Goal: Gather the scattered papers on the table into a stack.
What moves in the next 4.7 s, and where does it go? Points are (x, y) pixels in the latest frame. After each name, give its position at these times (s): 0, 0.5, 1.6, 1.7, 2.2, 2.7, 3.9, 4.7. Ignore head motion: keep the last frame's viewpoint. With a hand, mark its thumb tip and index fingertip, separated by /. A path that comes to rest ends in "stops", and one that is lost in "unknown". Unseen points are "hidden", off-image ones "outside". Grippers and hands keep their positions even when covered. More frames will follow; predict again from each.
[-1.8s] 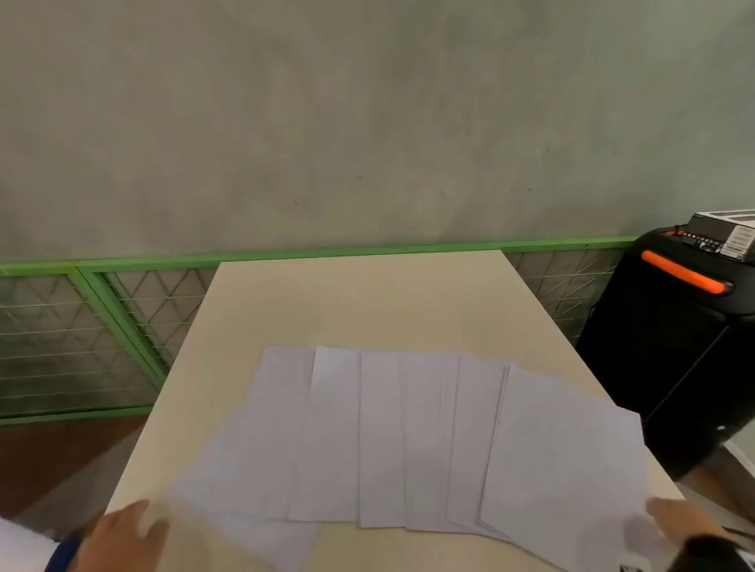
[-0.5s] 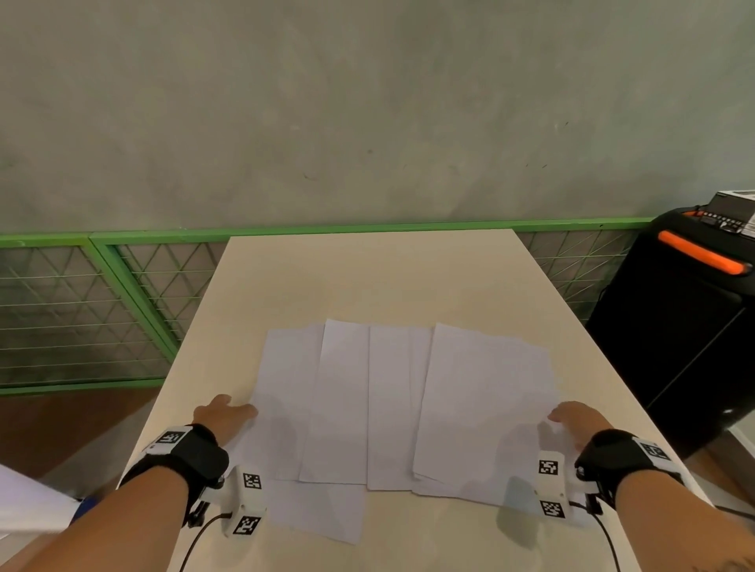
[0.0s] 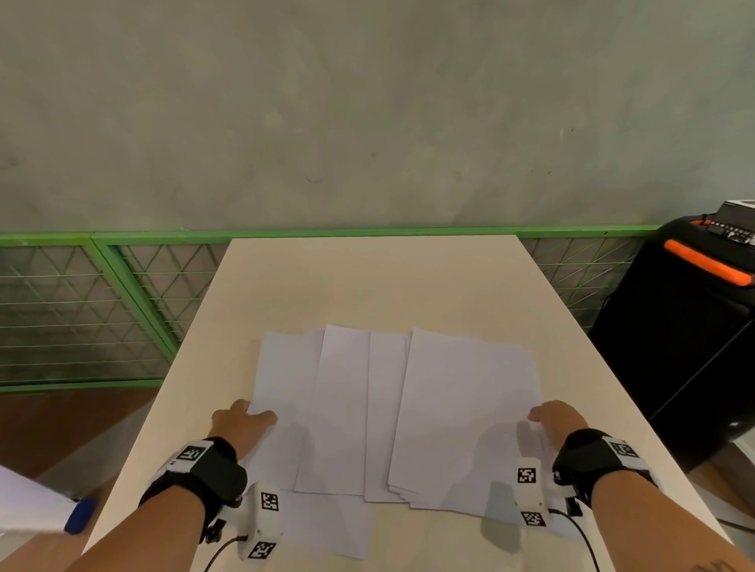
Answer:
stack of white paper sheets: (395, 427) (387, 428) (354, 430) (353, 429) (359, 436) (357, 437) (347, 436) (349, 441)
left hand: (280, 415)/(249, 405) (287, 425)/(268, 428) (294, 440)/(271, 429) (296, 448)/(276, 436) (312, 439)/(283, 437) (304, 448)/(273, 439) (301, 457)/(280, 446) (287, 451)/(279, 447)
right hand: (533, 424)/(539, 411) (504, 413)/(520, 403) (426, 412)/(431, 391) (430, 412)/(433, 391) (442, 418)/(445, 429) (429, 428)/(435, 433) (401, 435)/(388, 405) (411, 440)/(412, 445)

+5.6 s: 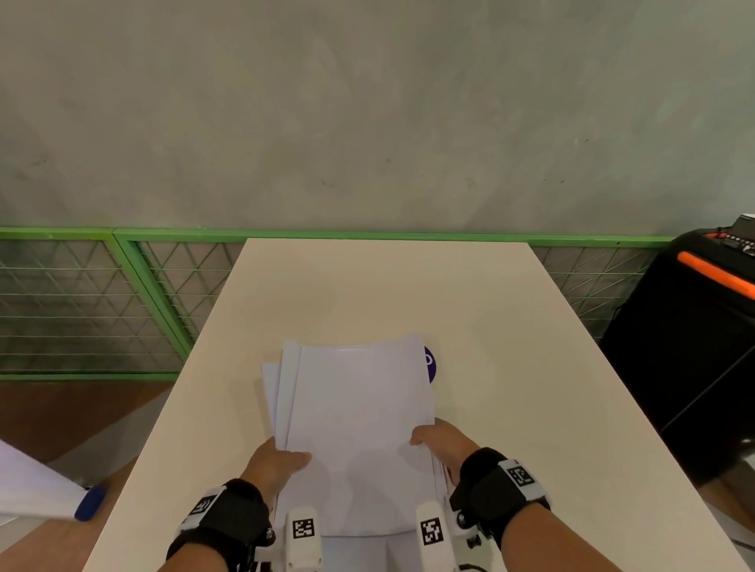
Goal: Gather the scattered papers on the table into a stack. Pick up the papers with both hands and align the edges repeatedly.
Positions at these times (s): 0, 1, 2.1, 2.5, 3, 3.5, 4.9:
stack of white paper sheets: (356, 439) (367, 352) (376, 352) (382, 351) (384, 356) (386, 351) (380, 354)
left hand: (315, 457)/(301, 447) (305, 396)/(307, 371) (337, 350)/(324, 329) (330, 328)/(322, 315) (340, 328)/(325, 304) (336, 324)/(318, 307) (329, 339)/(331, 325)
right hand: (407, 441)/(402, 442) (421, 406)/(418, 378) (427, 343)/(431, 322) (444, 337)/(444, 323) (440, 331)/(449, 309) (457, 318)/(464, 304) (463, 289)/(445, 301)

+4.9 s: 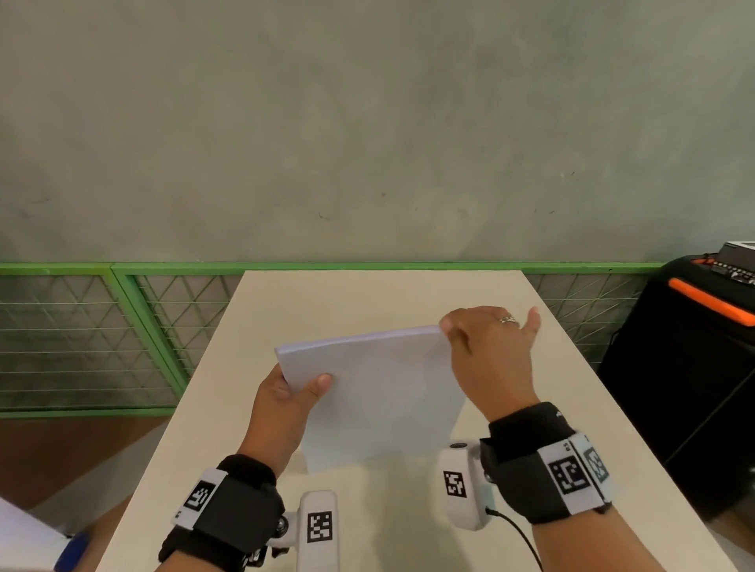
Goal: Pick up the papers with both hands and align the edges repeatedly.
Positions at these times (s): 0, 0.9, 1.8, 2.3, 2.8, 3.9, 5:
stack of white paper sheets: (377, 395) (378, 382) (375, 390) (372, 389) (373, 393) (393, 397) (395, 397)
left hand: (326, 380)/(327, 365) (337, 375)/(324, 358) (340, 384)/(329, 366) (341, 396)/(324, 366) (340, 399)/(328, 377) (344, 374)/(332, 344) (322, 329)/(328, 344)
right hand: (458, 328)/(441, 339) (444, 355)/(491, 301) (453, 342)/(432, 302) (438, 352)/(423, 313) (451, 350)/(435, 314) (464, 366)/(465, 345) (444, 390)/(451, 364)

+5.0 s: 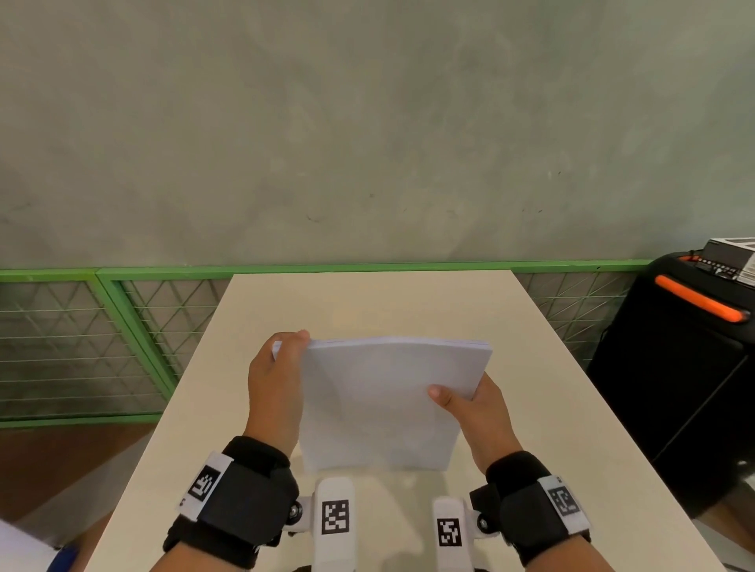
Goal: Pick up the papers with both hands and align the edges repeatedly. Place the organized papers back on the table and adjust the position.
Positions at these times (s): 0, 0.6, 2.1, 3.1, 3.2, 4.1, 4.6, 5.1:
stack of white paper sheets: (380, 401) (385, 397) (388, 430) (405, 492) (409, 495) (380, 425) stops
left hand: (305, 334)/(311, 349) (381, 362)/(368, 321) (309, 408)/(302, 387) (312, 458)/(294, 469) (303, 452)/(286, 463) (307, 454)/(299, 450) (316, 453)/(293, 436) (301, 472)/(304, 444)
right hand: (429, 393)/(437, 366) (429, 389)/(433, 379) (474, 428)/(469, 409) (454, 481)/(445, 473) (466, 470)/(436, 468) (465, 452)/(459, 429) (448, 445)/(462, 433) (461, 468)/(454, 432)

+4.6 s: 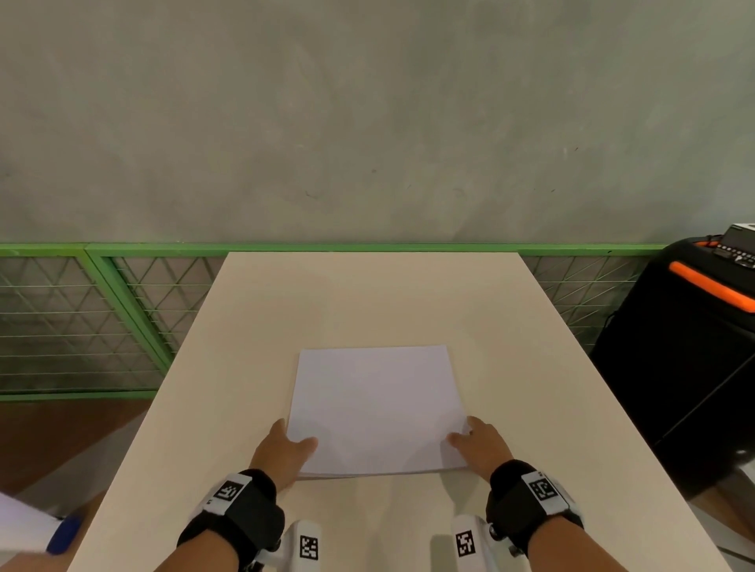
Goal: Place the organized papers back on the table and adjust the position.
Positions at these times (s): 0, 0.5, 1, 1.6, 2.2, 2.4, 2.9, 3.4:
left hand: (312, 442)/(289, 423) (297, 461)/(300, 432) (294, 458)/(298, 437) (298, 468)/(301, 433) (293, 462)/(303, 447) (289, 459)/(302, 451) (290, 462)/(295, 447) (283, 453)/(280, 463)
right hand: (449, 436)/(463, 422) (462, 459)/(455, 422) (465, 462)/(459, 438) (464, 464)/(460, 440) (463, 468)/(455, 429) (467, 467)/(450, 423) (468, 472)/(455, 426) (448, 440)/(463, 448)

